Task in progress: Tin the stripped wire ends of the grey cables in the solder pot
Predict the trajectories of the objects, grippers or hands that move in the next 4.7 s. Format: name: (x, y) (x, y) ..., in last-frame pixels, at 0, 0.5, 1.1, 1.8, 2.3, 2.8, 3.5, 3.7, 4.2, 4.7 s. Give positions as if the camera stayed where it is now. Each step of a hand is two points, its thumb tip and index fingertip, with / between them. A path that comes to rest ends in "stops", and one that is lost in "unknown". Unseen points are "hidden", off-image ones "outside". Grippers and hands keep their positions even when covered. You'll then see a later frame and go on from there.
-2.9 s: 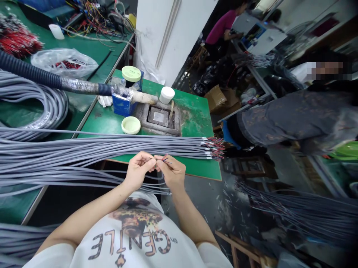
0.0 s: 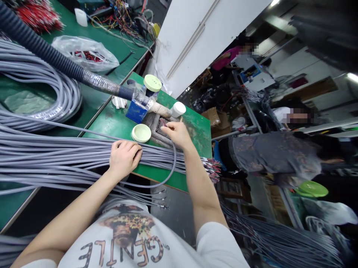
grey cable with stripped wire ends: (175, 155) (165, 159) (175, 153) (175, 153) (179, 160) (170, 188) (165, 189) (166, 196) (161, 201) (161, 202)
left hand: (141, 151)/(141, 150) (140, 151)/(141, 150) (141, 151)/(141, 149) (141, 151)/(141, 149) (142, 152)/(143, 152) (158, 158)/(156, 156) (166, 176)/(167, 179) (167, 182)/(165, 187) (167, 189)/(165, 194) (165, 186)/(164, 189)
right hand: (162, 128)/(168, 135) (141, 130)/(144, 133) (173, 127)/(174, 131) (171, 129)/(172, 131) (175, 137)/(183, 148) (162, 161)/(158, 166) (169, 173)/(164, 166) (166, 171)/(165, 171) (185, 153)/(182, 158) (164, 167)/(163, 171)

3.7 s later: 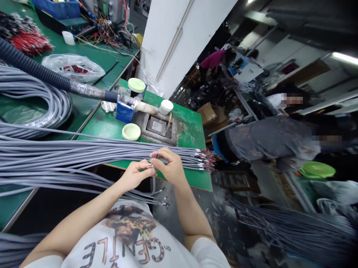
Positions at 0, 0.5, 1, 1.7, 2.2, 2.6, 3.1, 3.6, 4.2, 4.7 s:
grey cable with stripped wire ends: (154, 182) (152, 189) (150, 188) (147, 182) (145, 179) (146, 177) (145, 174) (160, 129) (153, 127) (178, 121)
left hand: (155, 170)/(155, 176) (156, 178)/(156, 183) (154, 174)/(154, 179) (149, 172)/(149, 173) (144, 165)/(146, 167) (145, 165)/(144, 169) (137, 153)/(142, 154) (120, 145)/(119, 141) stops
right hand: (151, 159)/(151, 160) (169, 142)/(166, 147) (150, 157)/(150, 160) (150, 155)/(148, 163) (154, 156)/(153, 160) (146, 153)/(146, 159) (145, 170)/(137, 165) (145, 118)/(143, 120) (136, 116)/(135, 119) (171, 111)/(168, 114)

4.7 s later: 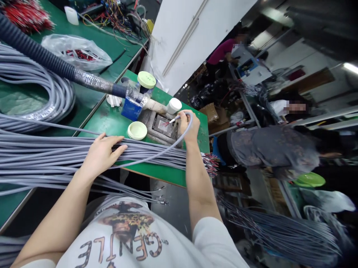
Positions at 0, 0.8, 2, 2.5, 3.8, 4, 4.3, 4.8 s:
grey cable with stripped wire ends: (190, 124) (180, 125) (160, 187) (163, 194) (159, 207) stops
left hand: (126, 146)/(125, 140) (126, 146)/(125, 139) (156, 174)/(156, 180) (157, 174)/(156, 181) (159, 172)/(160, 168) (158, 171)/(159, 164) (156, 174)/(155, 164) (148, 168)/(149, 162)
right hand: (182, 112)/(178, 115) (177, 114)/(174, 117) (162, 198)/(160, 191) (167, 194)/(163, 186) (179, 213)/(184, 226) (161, 212)/(161, 219) (152, 207)/(149, 210) (157, 191)/(152, 188)

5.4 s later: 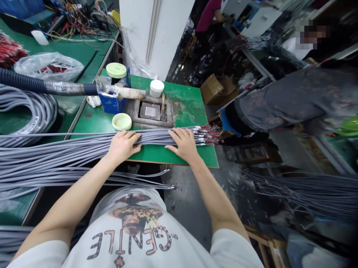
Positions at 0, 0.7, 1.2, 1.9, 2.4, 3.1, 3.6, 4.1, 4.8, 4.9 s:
grey cable with stripped wire ends: (173, 147) (161, 145) (178, 163) (148, 170) (152, 174) (150, 178) (156, 167) (159, 168) stops
left hand: (138, 142)/(140, 134) (153, 159)/(149, 146) (160, 172)/(156, 172) (144, 156)/(143, 158) (142, 155)/(144, 155) (141, 164)/(141, 163) (150, 158)/(149, 159) (152, 156)/(153, 155) stops
right hand: (166, 145)/(168, 132) (164, 138)/(164, 131) (178, 168)/(169, 169) (148, 182)/(146, 187) (149, 173)/(147, 179) (146, 175)/(145, 183) (152, 165)/(150, 169) (159, 165)/(157, 175) stops

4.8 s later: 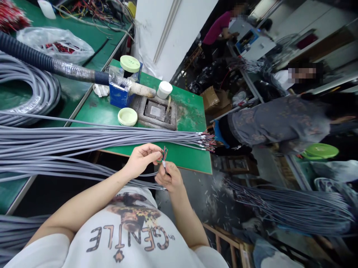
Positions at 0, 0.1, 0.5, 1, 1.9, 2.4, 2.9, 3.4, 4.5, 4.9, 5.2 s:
grey cable with stripped wire ends: (164, 168) (164, 168) (163, 167) (163, 166) (161, 165) (162, 166) (165, 154) (156, 142) (155, 143) (156, 139) (168, 136)
left hand: (162, 153)/(161, 153) (162, 154)/(162, 153) (163, 156)/(161, 156) (160, 159)/(160, 157) (159, 153)/(156, 154) (158, 153)/(154, 155) (125, 135)/(124, 143) (113, 129)/(114, 140) (123, 140)/(121, 142) (124, 140)/(121, 143) (126, 141)/(122, 143)
right hand: (168, 165)/(163, 174) (167, 165)/(162, 174) (167, 165)/(161, 174) (165, 163)/(162, 173) (163, 163)/(159, 172) (160, 156)/(157, 150) (155, 123)/(156, 132) (132, 107)/(137, 115) (127, 112)/(130, 117) (135, 109)/(136, 114) (159, 107)/(160, 113)

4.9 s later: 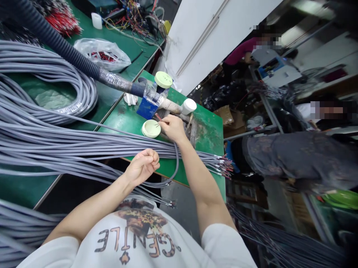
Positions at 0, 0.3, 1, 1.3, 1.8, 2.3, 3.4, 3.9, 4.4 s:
grey cable with stripped wire ends: (177, 156) (187, 154) (187, 155) (189, 155) (175, 160) (181, 155) (190, 155) (180, 182) (185, 184)
left hand: (155, 158)/(149, 158) (156, 158)/(150, 158) (156, 158)/(151, 157) (157, 155)/(153, 155) (156, 153)/(157, 154) (156, 153)/(157, 154) (141, 135)/(144, 141) (158, 152)/(157, 154) (163, 159)/(159, 156)
right hand: (161, 122)/(160, 126) (184, 124)/(182, 129) (181, 126)/(179, 128) (183, 124)/(181, 129) (155, 125)/(155, 129) (171, 121)/(169, 124) (188, 124)/(186, 127) (164, 155)/(162, 158) (167, 159)/(164, 160)

